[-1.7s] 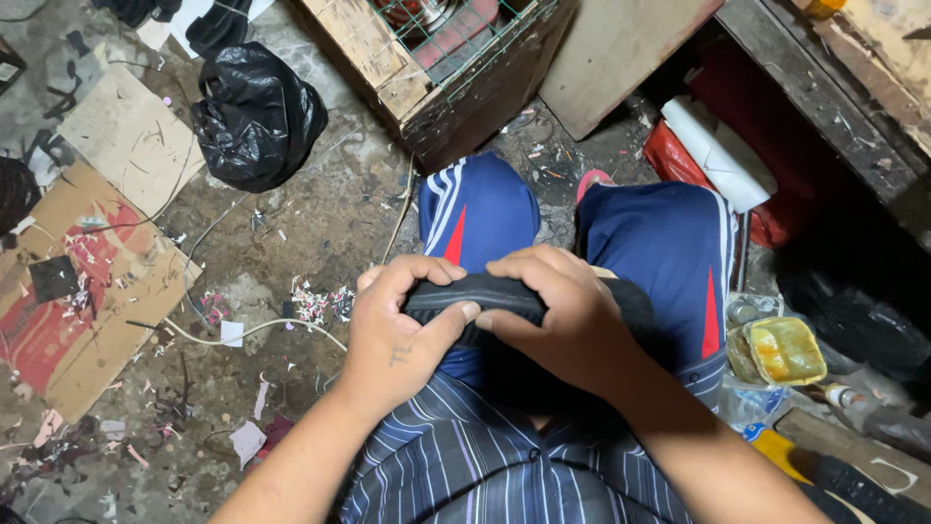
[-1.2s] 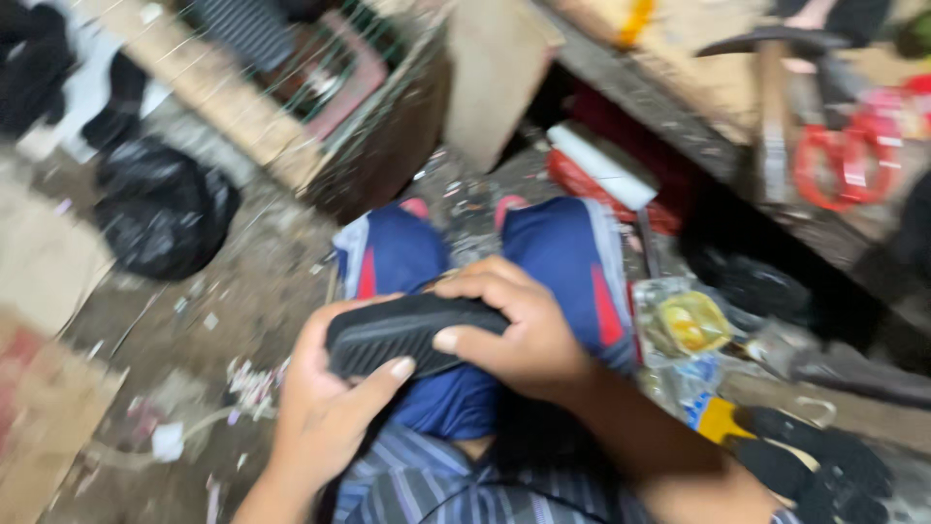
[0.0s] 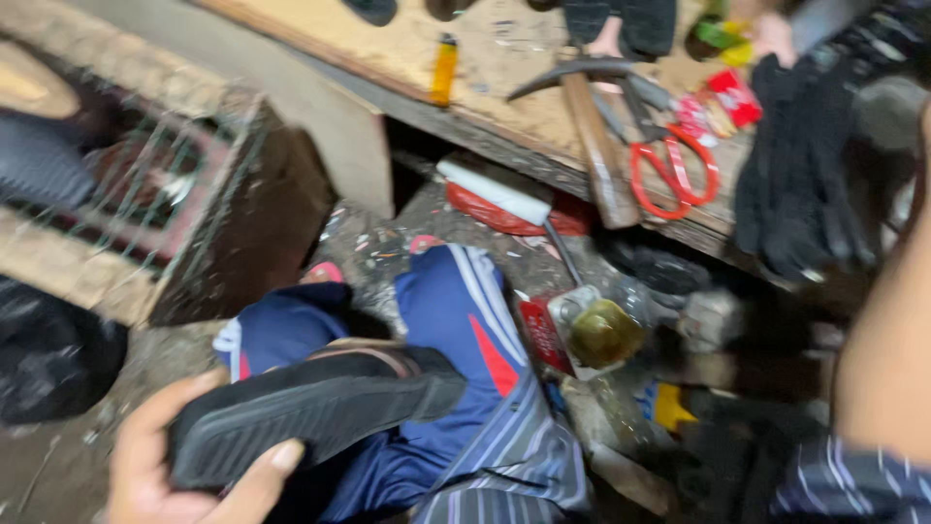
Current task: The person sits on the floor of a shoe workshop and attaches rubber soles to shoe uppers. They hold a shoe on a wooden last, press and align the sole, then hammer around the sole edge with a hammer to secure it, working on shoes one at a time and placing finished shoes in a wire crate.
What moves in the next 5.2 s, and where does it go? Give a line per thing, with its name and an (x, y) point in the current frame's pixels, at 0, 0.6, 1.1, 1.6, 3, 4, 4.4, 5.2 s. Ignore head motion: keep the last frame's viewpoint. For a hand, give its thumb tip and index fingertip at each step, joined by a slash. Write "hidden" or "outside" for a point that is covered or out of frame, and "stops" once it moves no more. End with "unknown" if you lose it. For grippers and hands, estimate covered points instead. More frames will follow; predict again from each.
black loafer with ribbed sole on a wooden last: (320, 408) (325, 404) (312, 414) (330, 405) (335, 370) (432, 334) (495, 268) (501, 320)
left hand: (291, 437)/(220, 373) (296, 428)/(231, 378) (266, 442)/(203, 394) (287, 416)/(224, 357) (312, 427)/(275, 375) (452, 392)/(410, 281) (524, 309)/(498, 218) (524, 354)/(512, 271)
right hand: (826, 37)/(843, 29) (901, 32)/(918, 19) outside (860, 51)/(874, 31) (353, 399)/(349, 358) (464, 341)/(471, 293) (550, 265)/(545, 233) (550, 332)/(556, 297)

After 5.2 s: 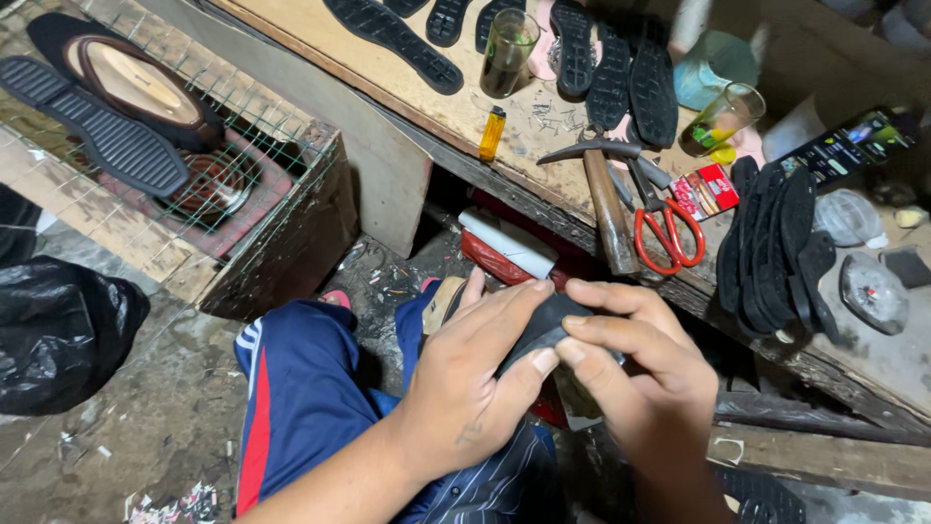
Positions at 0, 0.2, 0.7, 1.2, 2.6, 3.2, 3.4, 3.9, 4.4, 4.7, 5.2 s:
black loafer with ribbed sole on a wooden last: (527, 332) (502, 339) (439, 351) (408, 367) (355, 387) (358, 387) (359, 389) (353, 388) (361, 381) (375, 381) (373, 382)
left hand: (545, 361)/(542, 289) (501, 381)/(498, 303) (440, 390)/(422, 320) (412, 405)/(384, 360) (317, 434)/(303, 394) (309, 435)/(284, 401) (337, 430)/(288, 403) (304, 417)/(261, 396) (332, 416)/(285, 387) (356, 421)/(309, 384) (333, 401)/(281, 371)
right hand: (565, 349)/(575, 318) (533, 371)/(552, 313) (470, 382)/(489, 350) (444, 383)/(448, 355) (348, 427)/(356, 396) (361, 424)/(373, 392) (363, 425)/(377, 389) (360, 424)/(364, 374) (360, 434)/(366, 355) (456, 414)/(468, 335) (841, 191)/(867, 170)

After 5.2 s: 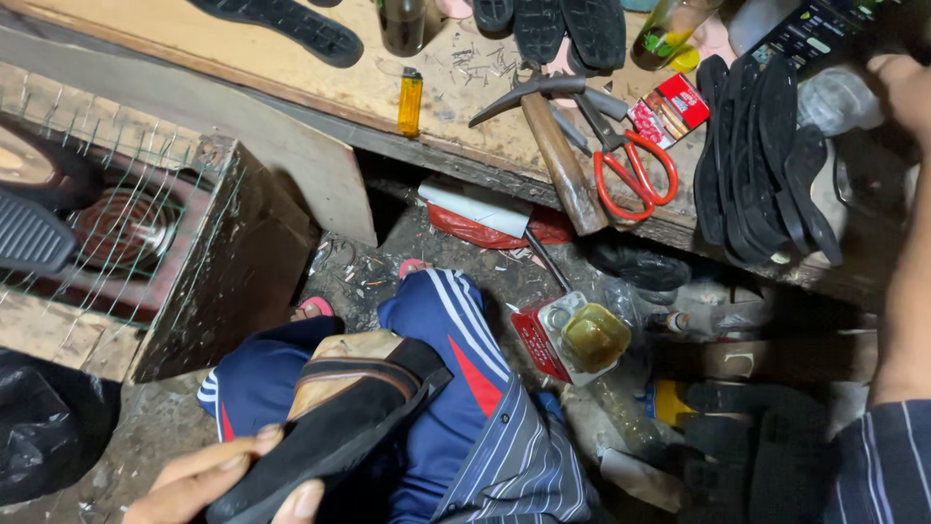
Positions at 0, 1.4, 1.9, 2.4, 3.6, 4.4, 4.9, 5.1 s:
black loafer with ribbed sole on a wooden last: (342, 422) (329, 437) (327, 433) (319, 436) (363, 367) (367, 363) (379, 360) (375, 361)
cobbler's hammer with wooden handle: (557, 146) (557, 146) (557, 146) (557, 146) (557, 146) (448, 389) (651, 357) (455, 382)
left hand: (301, 456)/(232, 443) (255, 448)/(262, 437) (235, 454)/(252, 438) (267, 396)/(238, 371) (274, 405)/(268, 379) (298, 394)/(286, 362) stops

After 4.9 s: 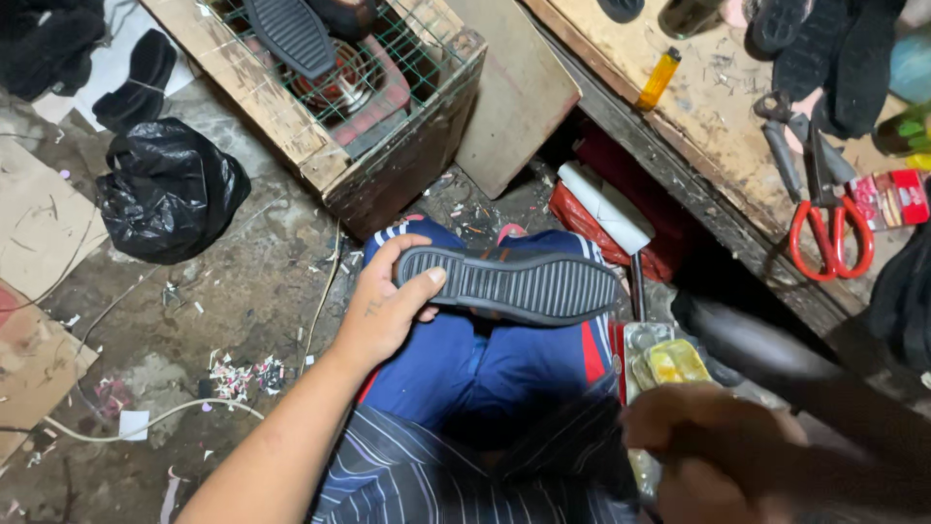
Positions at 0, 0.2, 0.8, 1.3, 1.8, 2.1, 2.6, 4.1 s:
black loafer with ribbed sole on a wooden last: (506, 285) (502, 284) (509, 286) (501, 289) (510, 297) (478, 294) (429, 320) (437, 326)
cobbler's hammer with wooden handle: (778, 400) (571, 334) (826, 380) (758, 353) (675, 322) (656, 303) (563, 311) (551, 319)
left hand: (438, 275)/(432, 248) (436, 273)/(432, 245) (426, 264)/(434, 244) (414, 252)/(426, 242) (441, 328)/(440, 234) (422, 283)/(426, 221) (390, 258)/(424, 230) (430, 262)/(432, 247)
right hand: (596, 405)/(599, 387) (582, 392)/(595, 380) (658, 432)/(661, 411) (656, 417)/(656, 398) (631, 372)/(639, 347) (616, 372)/(610, 338) (556, 320)/(542, 299) (518, 315)/(520, 335)

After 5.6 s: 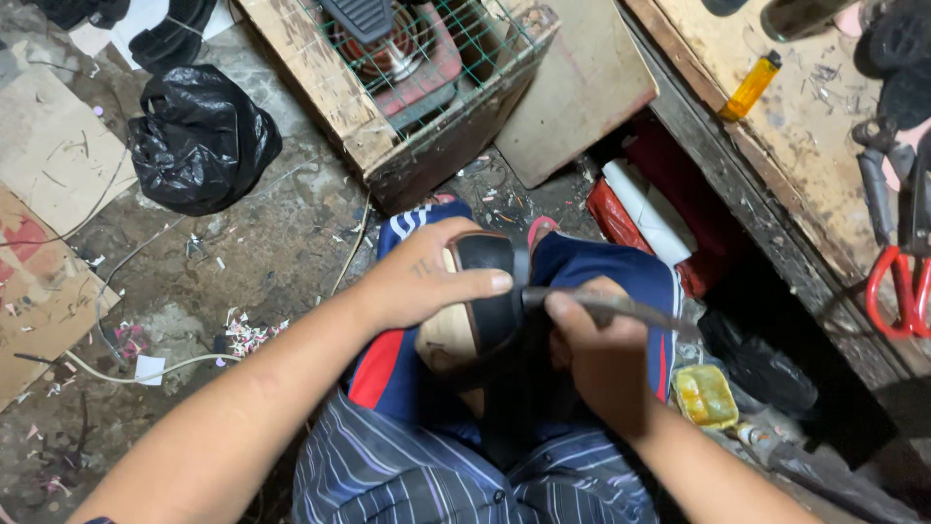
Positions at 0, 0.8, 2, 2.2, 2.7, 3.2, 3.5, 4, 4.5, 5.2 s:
black loafer with ribbed sole on a wooden last: (477, 313) (487, 314) (495, 395) (489, 408) (443, 415) (448, 238) (451, 236) (443, 236) (455, 255) (462, 256)
cobbler's hammer with wooden handle: (599, 313) (613, 261) (656, 405) (631, 402) (580, 458) (564, 337) (560, 360) (549, 340) (552, 329) (534, 376)
left hand: (500, 285)/(505, 253) (507, 291)/(504, 251) (502, 451)/(500, 371) (504, 459)/(505, 388) (384, 372)/(437, 382) (448, 252)/(406, 215) (454, 264)/(398, 224) (449, 284)/(380, 224) (431, 257)/(405, 233) (459, 206)/(477, 207)
right hand: (554, 295)/(559, 308) (562, 258)/(575, 276) (588, 419)/(620, 419) (584, 420)/(605, 422) (509, 483)/(549, 476) (519, 335)/(531, 345) (498, 350)/(520, 369) (490, 345)/(516, 362) (500, 324)/(507, 334) (489, 341)/(510, 351)

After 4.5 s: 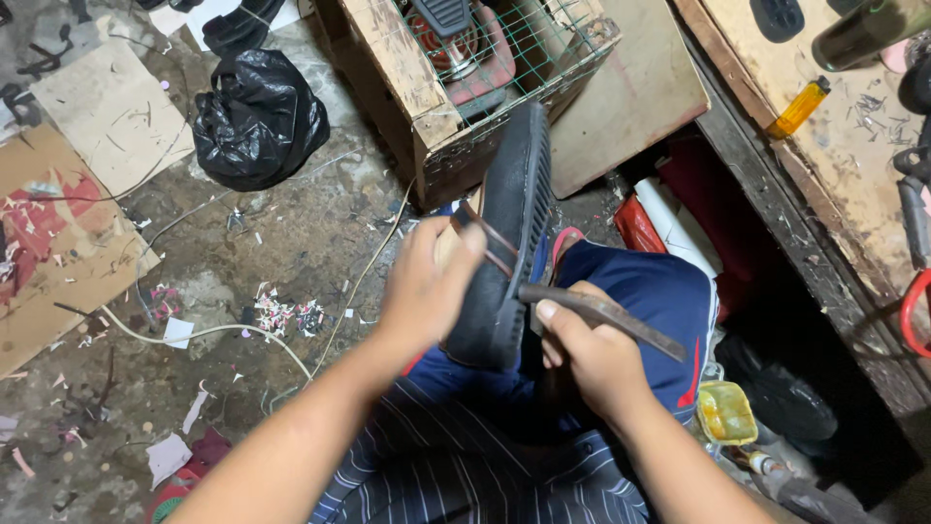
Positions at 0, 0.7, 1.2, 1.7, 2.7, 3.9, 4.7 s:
black loafer with ribbed sole on a wooden last: (503, 237) (511, 238) (513, 236) (512, 231) (492, 308) (486, 315) (488, 321)
cobbler's hammer with wooden handle: (591, 316) (570, 358) (589, 316) (579, 339) (590, 315) (585, 331) (599, 328)
left hand: (484, 234)/(456, 214) (517, 188)/(528, 195) (520, 186)/(529, 191) (523, 187)/(514, 199) (483, 289)/(516, 273) (483, 182)/(522, 228) (510, 195)/(533, 216)
right hand: (541, 306)/(546, 318) (528, 321)/(549, 332) (529, 319)/(548, 323) (508, 328)/(534, 336) (551, 326)/(560, 338) (528, 325)/(546, 324) (546, 330)/(550, 332)

